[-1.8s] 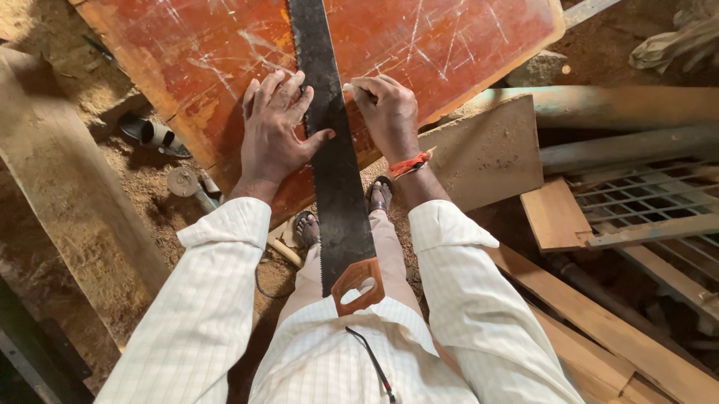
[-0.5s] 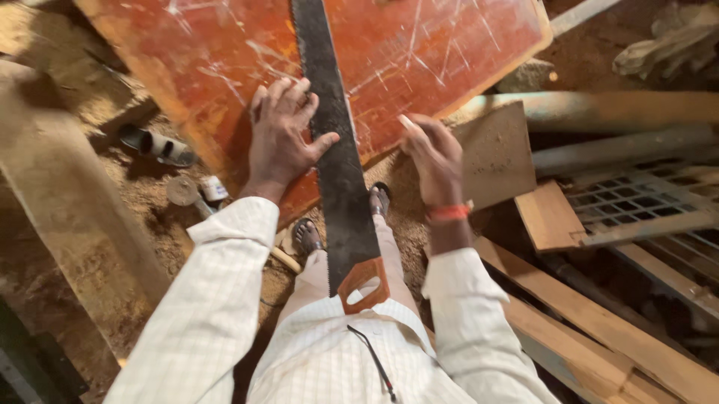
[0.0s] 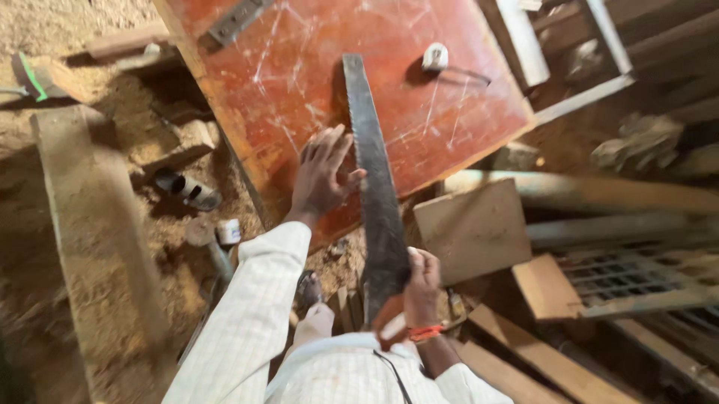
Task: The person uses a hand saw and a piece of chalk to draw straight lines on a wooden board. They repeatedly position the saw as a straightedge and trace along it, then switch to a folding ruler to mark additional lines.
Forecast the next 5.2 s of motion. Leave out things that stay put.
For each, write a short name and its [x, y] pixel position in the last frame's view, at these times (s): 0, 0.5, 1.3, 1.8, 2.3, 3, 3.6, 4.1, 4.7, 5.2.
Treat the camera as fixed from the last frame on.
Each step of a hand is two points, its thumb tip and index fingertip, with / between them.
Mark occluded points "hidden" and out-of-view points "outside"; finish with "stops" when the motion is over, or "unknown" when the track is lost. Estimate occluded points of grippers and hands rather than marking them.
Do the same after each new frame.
hand saw with wooden handle: [379, 202] [520, 187] [209, 108] [203, 146] [208, 134] [206, 133] [208, 129] [208, 129] [206, 130] [201, 130]
piece of white chalk: [412, 251] [532, 252] [382, 151] [347, 123] [316, 117] [299, 89] [284, 59] [284, 60] [279, 76] [250, 83]
left hand: [360, 174]/[344, 139] [230, 234]/[233, 221] [191, 116]/[186, 109] [174, 154]/[167, 145] [175, 133]/[182, 115] [171, 139]/[175, 121] stops
right hand: [419, 258]/[413, 254] [532, 253]/[529, 249] [388, 158]/[384, 149] [349, 126]/[350, 118] [315, 121]/[320, 114] [300, 96]/[306, 91] [288, 63]/[289, 59] [290, 65]/[290, 62] [287, 79]/[284, 80] [253, 90]/[253, 86]

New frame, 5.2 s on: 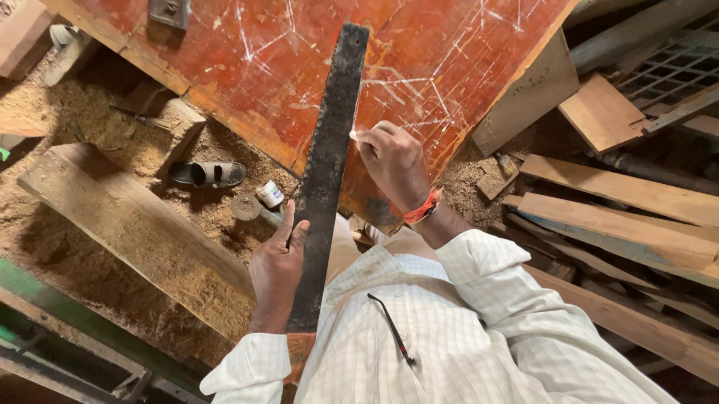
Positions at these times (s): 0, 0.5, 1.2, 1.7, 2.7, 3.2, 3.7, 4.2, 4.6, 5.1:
hand saw with wooden handle: [320, 196] [315, 195] [167, 263] [215, 284] [263, 286] [67, 66] outside outside outside outside
piece of white chalk: [354, 135] [393, 88] hidden hidden hidden hidden hidden hidden outside outside
left hand: [308, 226]/[291, 202] [292, 220]/[272, 198] [127, 283]/[137, 276] [297, 316]/[281, 318] [291, 309]/[284, 309] [196, 121]/[174, 121] outside [515, 80]/[497, 71] [473, 138]/[441, 134] [359, 109]/[293, 110]
right hand: [362, 143]/[359, 138] [407, 95]/[407, 79] outside outside outside [431, 36]/[417, 39] outside outside outside outside

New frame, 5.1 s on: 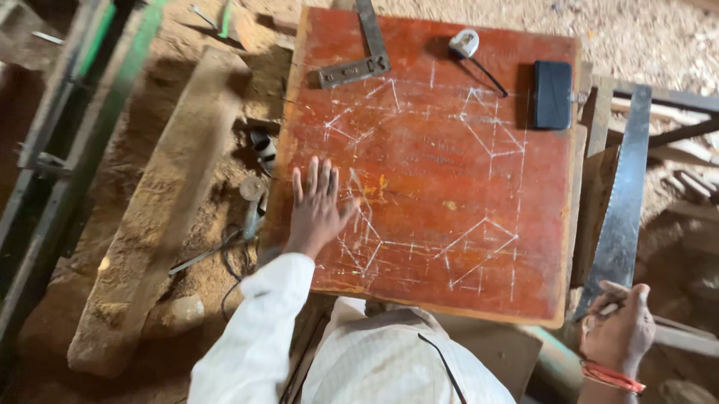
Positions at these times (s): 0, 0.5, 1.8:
piece of white chalk: [612, 288] [538, 310] [521, 319]
left hand: [359, 201]/[336, 164] [351, 191]/[340, 160] [428, 295]/[429, 245]
right hand: [650, 290]/[608, 291] [569, 310]/[538, 310] [549, 321]/[517, 318]

